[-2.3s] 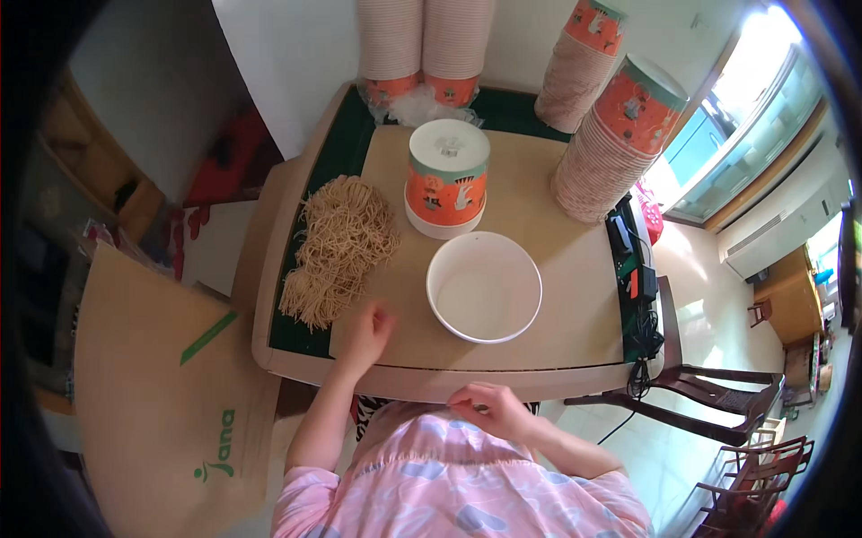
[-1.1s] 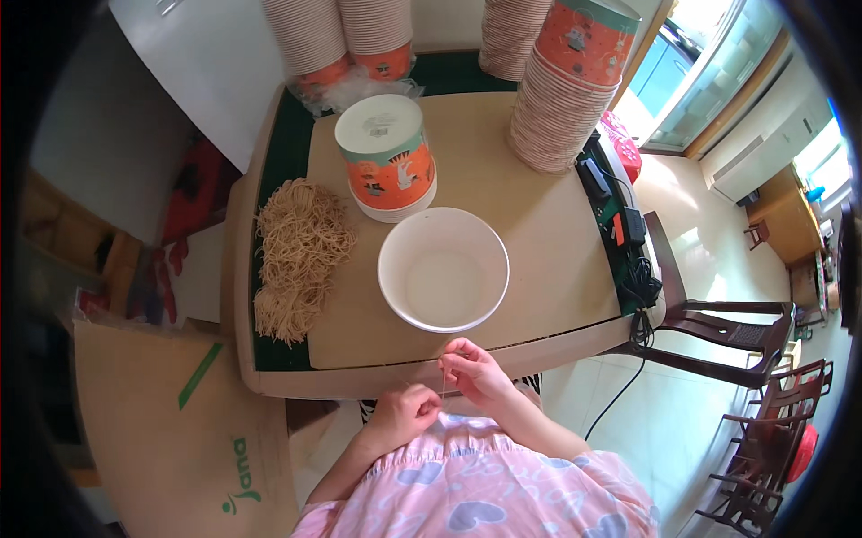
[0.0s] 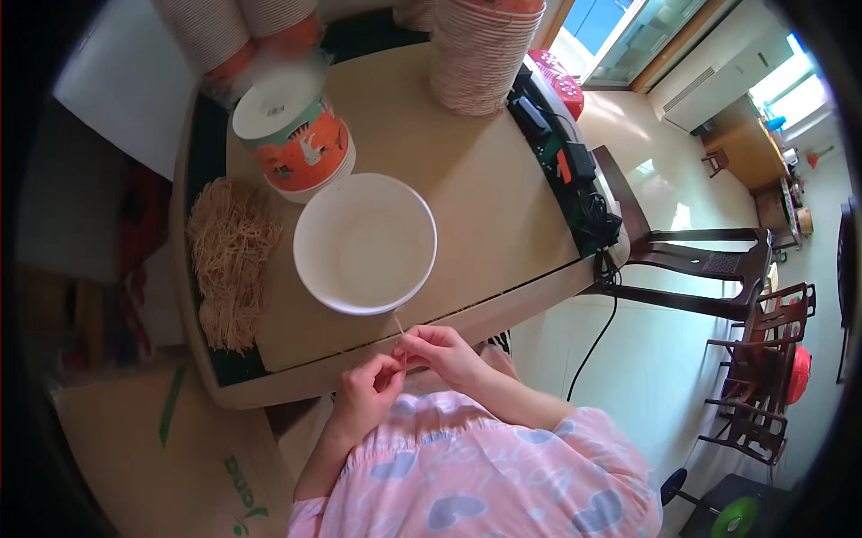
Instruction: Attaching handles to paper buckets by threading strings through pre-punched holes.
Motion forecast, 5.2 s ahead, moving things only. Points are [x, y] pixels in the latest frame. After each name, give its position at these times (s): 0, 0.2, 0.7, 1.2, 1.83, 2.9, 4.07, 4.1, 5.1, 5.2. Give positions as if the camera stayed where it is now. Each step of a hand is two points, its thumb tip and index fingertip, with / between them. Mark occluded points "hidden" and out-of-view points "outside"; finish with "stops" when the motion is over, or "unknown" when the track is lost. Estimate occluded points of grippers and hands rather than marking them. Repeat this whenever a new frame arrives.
orange paper bucket with white interior: [365, 243] [365, 243] [354, 233] [339, 245] [335, 251] [349, 246] [367, 250] [367, 249] [372, 244] [367, 240]
tan paper string: [401, 342] [413, 335] [397, 303] [384, 310] [385, 313] [421, 271] [424, 278] [424, 277] [427, 238] [423, 234]
left hand: [400, 374]/[396, 369] [404, 376]/[400, 369] [364, 297]/[369, 283] [352, 290]/[352, 266] [365, 296]/[366, 270] [408, 268]/[411, 245] [412, 253]/[411, 257] [412, 253]/[412, 256] [404, 232]/[410, 221] [403, 233]/[410, 227]
right hand: [405, 336]/[398, 349] [419, 312]/[409, 326] [416, 302]/[405, 311] [402, 289]/[388, 290] [395, 299]/[386, 291] [427, 253]/[414, 258] [424, 263]/[425, 256] [423, 263]/[426, 257] [437, 255]/[432, 245] [438, 250]/[434, 241]

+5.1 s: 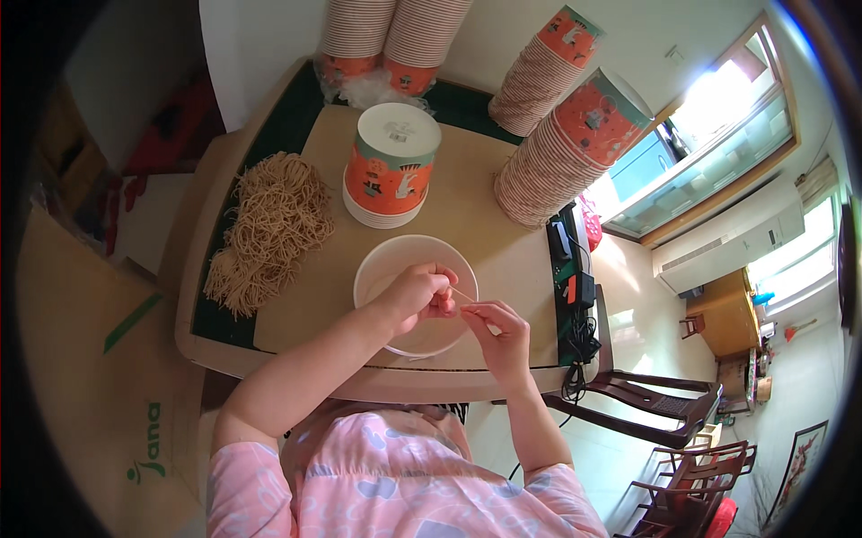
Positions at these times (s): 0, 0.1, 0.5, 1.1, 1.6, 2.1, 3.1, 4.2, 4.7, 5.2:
tan paper string: [465, 300] [464, 296] [463, 315] [458, 318] [460, 317] [469, 322] [460, 340] [450, 335] stops
left hand: [449, 288]/[455, 282] [448, 288]/[454, 286] [467, 299]/[461, 317] [462, 300]/[460, 318] [466, 301]/[461, 308] [477, 309]/[473, 311] [452, 344]/[454, 342] [447, 336]/[446, 332] [443, 332]/[442, 327] [444, 339]/[438, 336]
right hand: [467, 316]/[467, 307] [471, 312]/[471, 305] [473, 313]/[474, 308] [470, 316]/[474, 313] [467, 315]/[470, 312] [471, 318]/[473, 314] [466, 325]/[458, 327] [450, 337]/[447, 333] stops

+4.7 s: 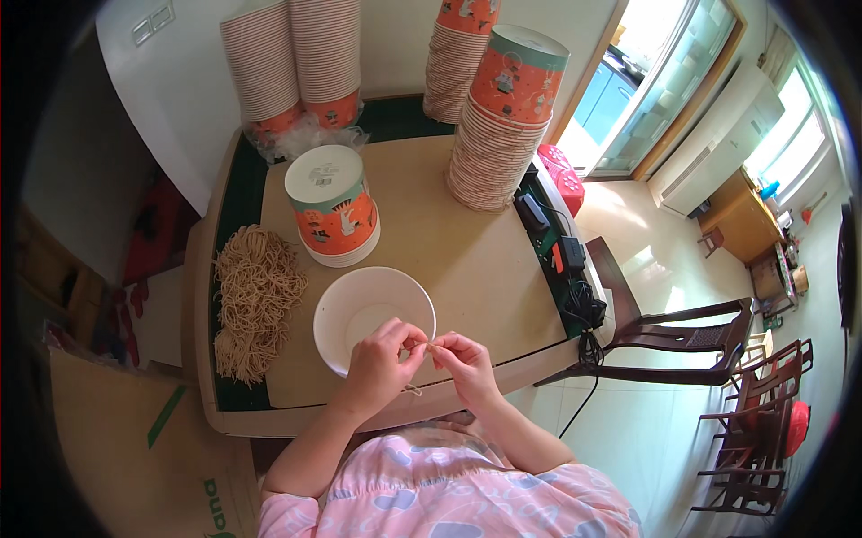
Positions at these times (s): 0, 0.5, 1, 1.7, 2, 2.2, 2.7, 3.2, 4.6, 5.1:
tan paper string: [428, 348] [427, 352] [424, 351] [416, 347] [419, 345] [421, 347] [426, 349] [424, 348] [402, 348] [402, 346]
left hand: [422, 349]/[419, 344] [424, 355]/[419, 353] [422, 349]/[415, 351] [408, 349]/[405, 346] [419, 348]/[412, 347] [418, 347]/[413, 345] [424, 351]/[421, 345] [420, 350]/[415, 347] [392, 348]/[386, 344] [394, 342]/[389, 334]
right hand: [433, 349]/[430, 348] [435, 349]/[431, 347] [429, 350]/[429, 346] [429, 344]/[428, 338] [430, 346]/[429, 338] [435, 344]/[435, 332] [434, 344]/[438, 324] [432, 347]/[436, 327] [411, 352]/[415, 342] [413, 352]/[416, 344]

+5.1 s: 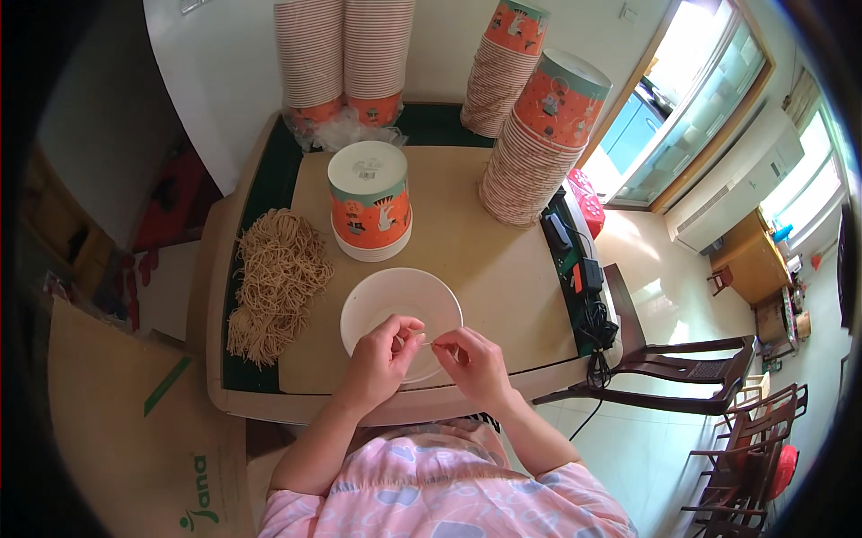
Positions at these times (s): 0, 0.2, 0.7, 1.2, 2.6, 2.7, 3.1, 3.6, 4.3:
orange paper bucket with white interior: [401, 319] [401, 319] [401, 319] [401, 319] [401, 319] [401, 319] [401, 319] [401, 319] [451, 333]
tan paper string: [427, 344] [428, 343] [429, 343] [432, 344] [442, 340] [443, 338] [456, 355] [466, 364] [439, 300]
left hand: [420, 339]/[415, 331] [421, 340]/[420, 334] [420, 339]/[416, 337] [425, 339]/[419, 337] [436, 340]/[428, 341] [439, 343]/[431, 342] [452, 361]/[448, 366] [458, 382]/[459, 388] [416, 344]/[432, 337]
right hand: [436, 351]/[440, 344] [438, 350]/[442, 343] [438, 352]/[443, 347] [439, 351]/[444, 347] [445, 347]/[448, 341] [448, 346]/[451, 339] [457, 356]/[459, 349] [465, 348]/[466, 344] [473, 265]/[472, 261]

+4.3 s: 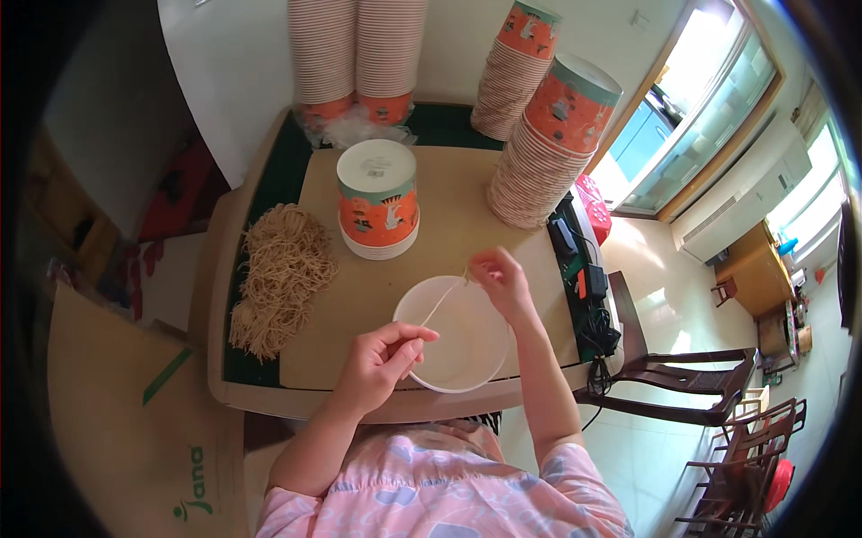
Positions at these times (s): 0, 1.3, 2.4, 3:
orange paper bucket with white interior: [453, 334] [443, 337] [434, 327] [435, 301]
tan paper string: [442, 300] [489, 374] [485, 379] [446, 392]
left hand: [417, 344]/[433, 337] [463, 403]/[469, 387] [441, 371]/[440, 362] [451, 359]/[452, 356]
right hand: [477, 267]/[476, 263] [510, 375]/[505, 372] [539, 379]/[541, 371] [473, 397]/[474, 389]

